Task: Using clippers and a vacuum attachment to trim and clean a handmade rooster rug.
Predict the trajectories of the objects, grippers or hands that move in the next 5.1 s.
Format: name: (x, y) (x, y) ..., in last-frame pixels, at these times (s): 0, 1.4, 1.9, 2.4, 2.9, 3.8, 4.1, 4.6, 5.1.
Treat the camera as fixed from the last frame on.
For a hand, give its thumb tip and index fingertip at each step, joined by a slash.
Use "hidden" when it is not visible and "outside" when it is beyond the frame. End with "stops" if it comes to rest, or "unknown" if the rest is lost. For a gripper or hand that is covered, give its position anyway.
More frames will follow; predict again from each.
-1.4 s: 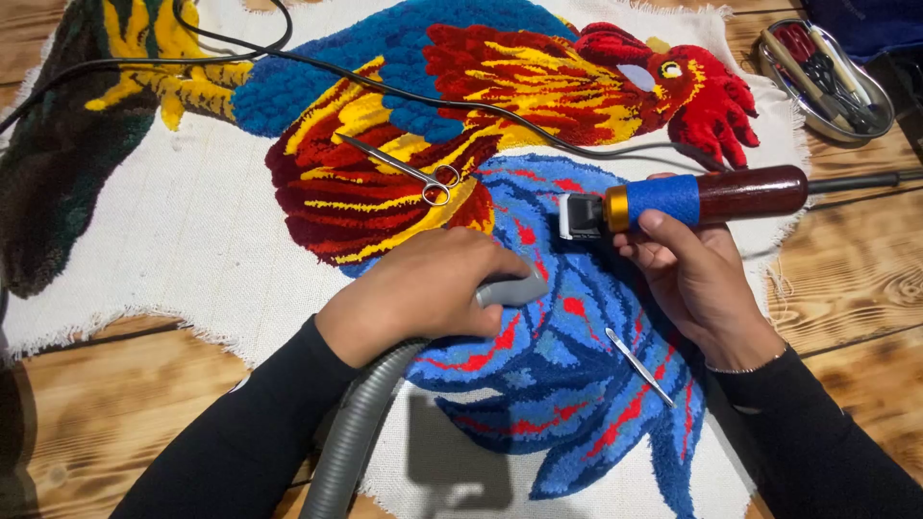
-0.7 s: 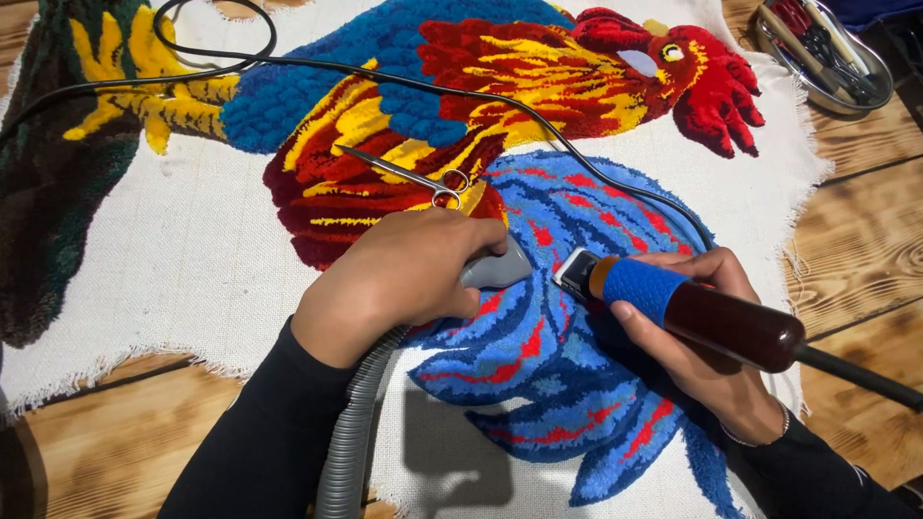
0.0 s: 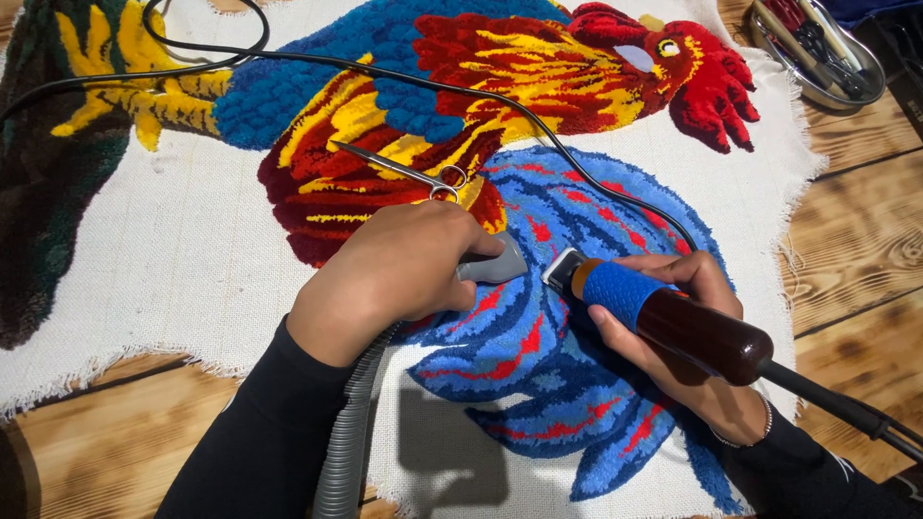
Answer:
electric clippers with brown handle and blue grip: (639, 304) (630, 292) (622, 287) (635, 297) (615, 289) (617, 289) (617, 283) (613, 279) (605, 265)
gray vacuum hose with nozzle: (490, 265) (494, 263) (490, 262) (494, 256) (487, 258) (486, 249) stops
left hand: (463, 299)/(493, 249) (470, 300)/(494, 248) (464, 297)/(488, 245) (474, 290)/(491, 243) (466, 292)/(486, 243) (466, 284)/(484, 232) (469, 286)/(487, 234) (457, 285)/(482, 229) (458, 286)/(474, 238)
right hand: (595, 318)/(651, 279) (584, 308)/(640, 274) (579, 300)/(634, 266) (587, 307)/(649, 275) (572, 303)/(634, 272) (575, 303)/(632, 271) (576, 296)/(634, 266) (572, 293)/(627, 264) (565, 280)/(618, 249)

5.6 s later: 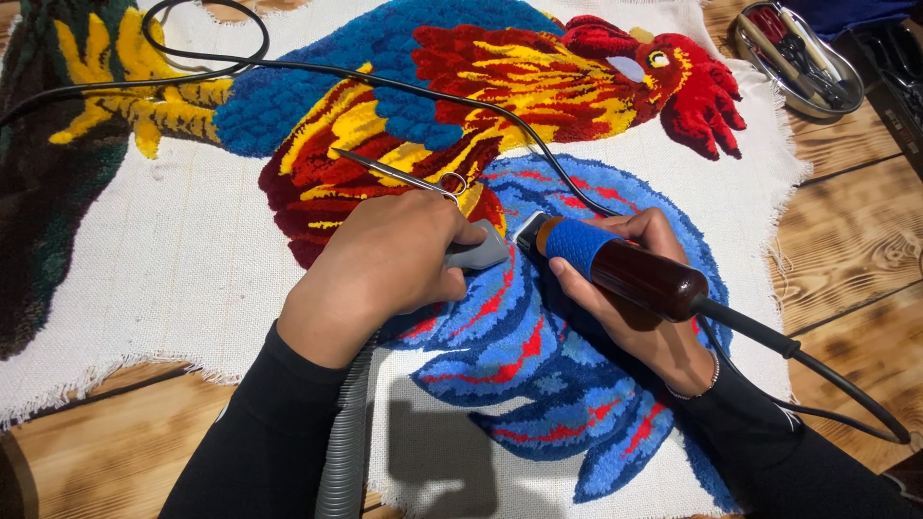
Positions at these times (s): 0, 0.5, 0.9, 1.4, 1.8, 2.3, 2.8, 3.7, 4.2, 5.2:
electric clippers with brown handle and blue grip: (594, 255) (616, 228) (694, 187) (676, 116) (631, 96) (634, 95) (646, 99) (636, 99) (574, 137) (519, 166)
gray vacuum hose with nozzle: (479, 252) (481, 242) (502, 264) (518, 287) (505, 232) (522, 251) (544, 294) (521, 230) (514, 369) (487, 322)
left hand: (459, 288)/(476, 236) (462, 280)/(475, 227) (492, 296)/(507, 249) (503, 318)/(521, 279) (493, 269)/(495, 217) (515, 293)/(504, 261) (533, 325)/(535, 302) (516, 260)/(517, 219) (510, 406)/(526, 347) (484, 364)/(494, 302)
right hand: (557, 269)/(608, 241) (580, 243)/(620, 215) (669, 179)/(666, 163) (653, 127)/(649, 118) (632, 81)/(611, 105) (621, 87)/(626, 116) (627, 84)/(627, 118) (653, 57)/(617, 101) (552, 178)/(550, 146) (514, 215)/(486, 170)

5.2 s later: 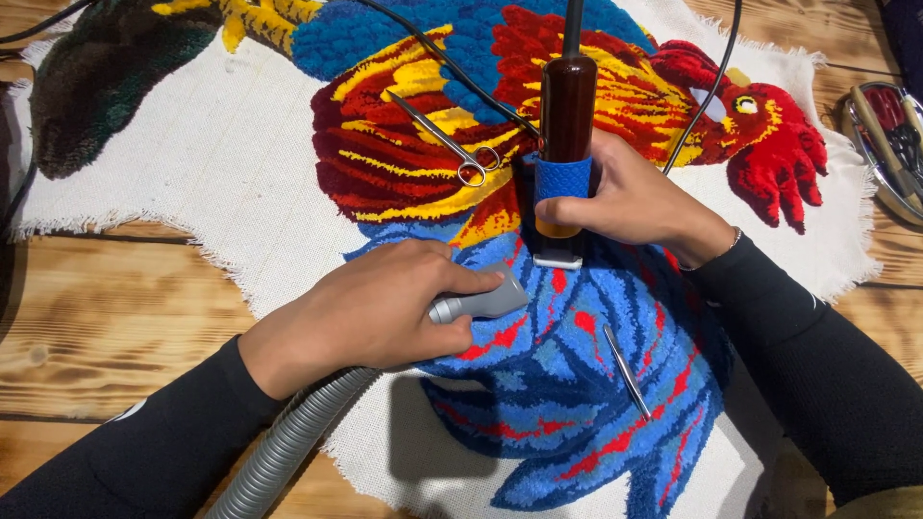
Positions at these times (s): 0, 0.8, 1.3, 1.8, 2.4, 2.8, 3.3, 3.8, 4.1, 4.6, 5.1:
electric clippers with brown handle and blue grip: (564, 166) (562, 168) (569, 167) (566, 169) (561, 173) (559, 178) (566, 176) (562, 181) (605, 152) (691, 124) (704, 135)
gray vacuum hose with nozzle: (480, 300) (478, 302) (479, 302) (479, 303) (479, 304) (479, 302) (478, 302) (478, 304) (490, 289) (518, 294) (525, 264)
left hand: (463, 336)/(495, 285) (459, 336)/(494, 285) (460, 336)/(492, 288) (458, 338)/(492, 292) (458, 336)/(492, 288) (458, 336)/(492, 288) (458, 337)/(492, 286) (457, 337)/(492, 286) (470, 322)/(498, 271) (497, 315)/(509, 281) (495, 290)/(491, 271)
right hand: (543, 212)/(531, 161) (544, 215)/(533, 169) (541, 213)/(541, 166) (537, 212)/(535, 161) (532, 215)/(532, 167) (528, 215)/(528, 180) (532, 214)/(538, 169) (530, 215)/(531, 183) (568, 177)/(583, 148) (655, 137)/(665, 126) (724, 97)/(682, 127)

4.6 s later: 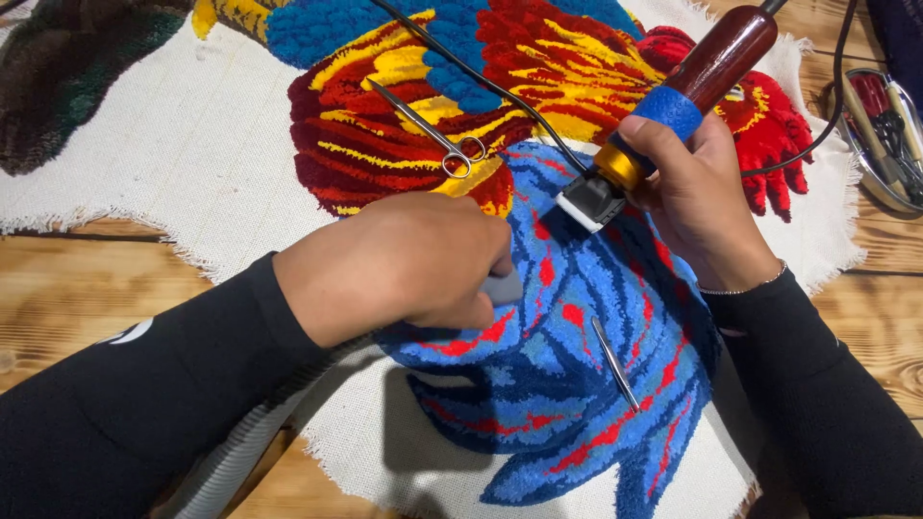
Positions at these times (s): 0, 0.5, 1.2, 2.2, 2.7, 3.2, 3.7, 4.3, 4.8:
electric clippers with brown handle and blue grip: (672, 110) (686, 120) (681, 146) (638, 204) (661, 211) stops
gray vacuum hose with nozzle: (500, 287) (508, 256) (522, 252) (513, 250) (218, 467) (544, 261) (542, 258) (527, 266) (471, 299)
slim metal tweezers: (616, 362) (616, 362) (616, 362) (616, 362) (616, 362) (618, 356) (671, 250) (657, 265) (621, 290)
left hand: (480, 309)/(492, 274) (477, 283)/(473, 263) (497, 275)/(521, 248) (499, 274)/(504, 237) (503, 284)/(503, 253) (525, 281)/(523, 225) (521, 281)/(533, 231) (507, 290)/(528, 253) (438, 328)/(485, 290)
right hand: (636, 123)/(647, 112) (704, 81)/(664, 113) (720, 96)/(652, 129) (615, 190)/(616, 196) (617, 254)/(682, 240) (620, 388)/(626, 367) (664, 263)/(654, 248) (621, 275)/(644, 249) (589, 294)/(598, 277)

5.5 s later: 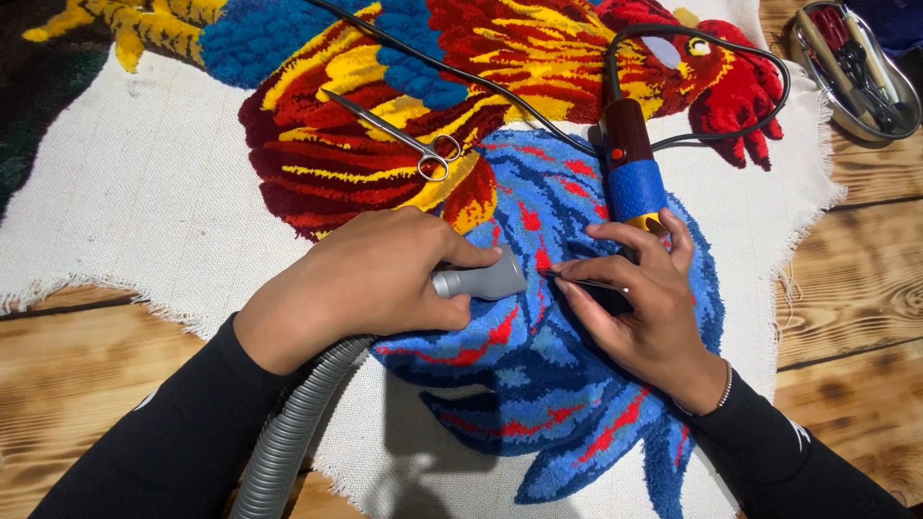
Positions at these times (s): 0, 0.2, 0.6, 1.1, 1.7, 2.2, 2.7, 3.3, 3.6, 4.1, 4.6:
gray vacuum hose with nozzle: (480, 280) (481, 280) (485, 282) (486, 281) (484, 281) (486, 283) (487, 284) (489, 282) (486, 283) (489, 282) (516, 265)
slim metal tweezers: (588, 281) (586, 282) (592, 282) (595, 277) (598, 280) (589, 281) (618, 279) (617, 281) (590, 280) (599, 281) (652, 274)
left hand: (455, 313)/(500, 255) (457, 313)/(500, 254) (462, 312)/(499, 262) (463, 314)/(499, 262) (462, 316)/(499, 262) (463, 316)/(506, 259) (464, 316)/(505, 260) (466, 314)/(500, 264) (465, 316)/(503, 260) (467, 315)/(501, 263) (505, 298)/(524, 244)
right hand: (563, 292)/(564, 276) (562, 293)/(564, 276) (568, 292)/(567, 275) (570, 287)/(573, 271) (576, 289)/(571, 274) (564, 292)/(564, 273) (584, 282)/(591, 269) (584, 284)/(591, 273) (564, 289)/(563, 272) (576, 289)/(572, 274) (608, 261)/(630, 251)

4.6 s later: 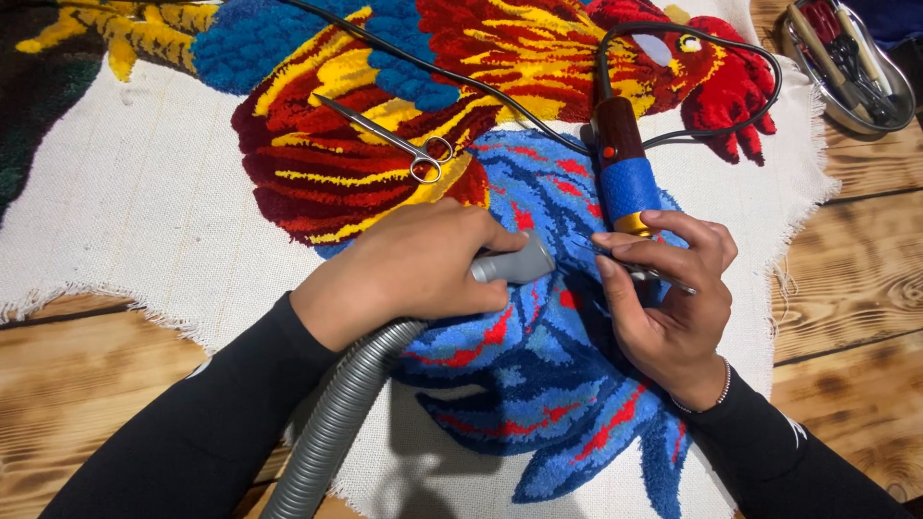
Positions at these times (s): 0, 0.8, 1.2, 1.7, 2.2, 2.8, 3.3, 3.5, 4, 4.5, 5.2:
gray vacuum hose with nozzle: (511, 264) (465, 262) (492, 285) (495, 293) stops
slim metal tweezers: (645, 271) (618, 271) (590, 289) (591, 289) (593, 296) (595, 295) (592, 293) (593, 292) (622, 290) (594, 292) (595, 292)
left hand: (499, 296)/(518, 243) (451, 301)/(478, 236) (473, 319)/(509, 262) (476, 328)/(515, 268) (476, 330)/(514, 270) (477, 329)/(512, 271) (476, 328)/(511, 273) (478, 327)/(513, 272) (477, 327)/(512, 275) (484, 329)/(511, 274) (476, 327)/(509, 274)
right hand: (601, 259)/(623, 248) (583, 274)/(594, 257) (567, 307)/(570, 289) (572, 306)/(572, 290) (568, 310)/(566, 294) (569, 308)/(568, 292) (569, 308)/(567, 291) (570, 307)/(566, 290) (595, 292)/(610, 284) (570, 305)/(567, 288) (570, 307)/(569, 289)

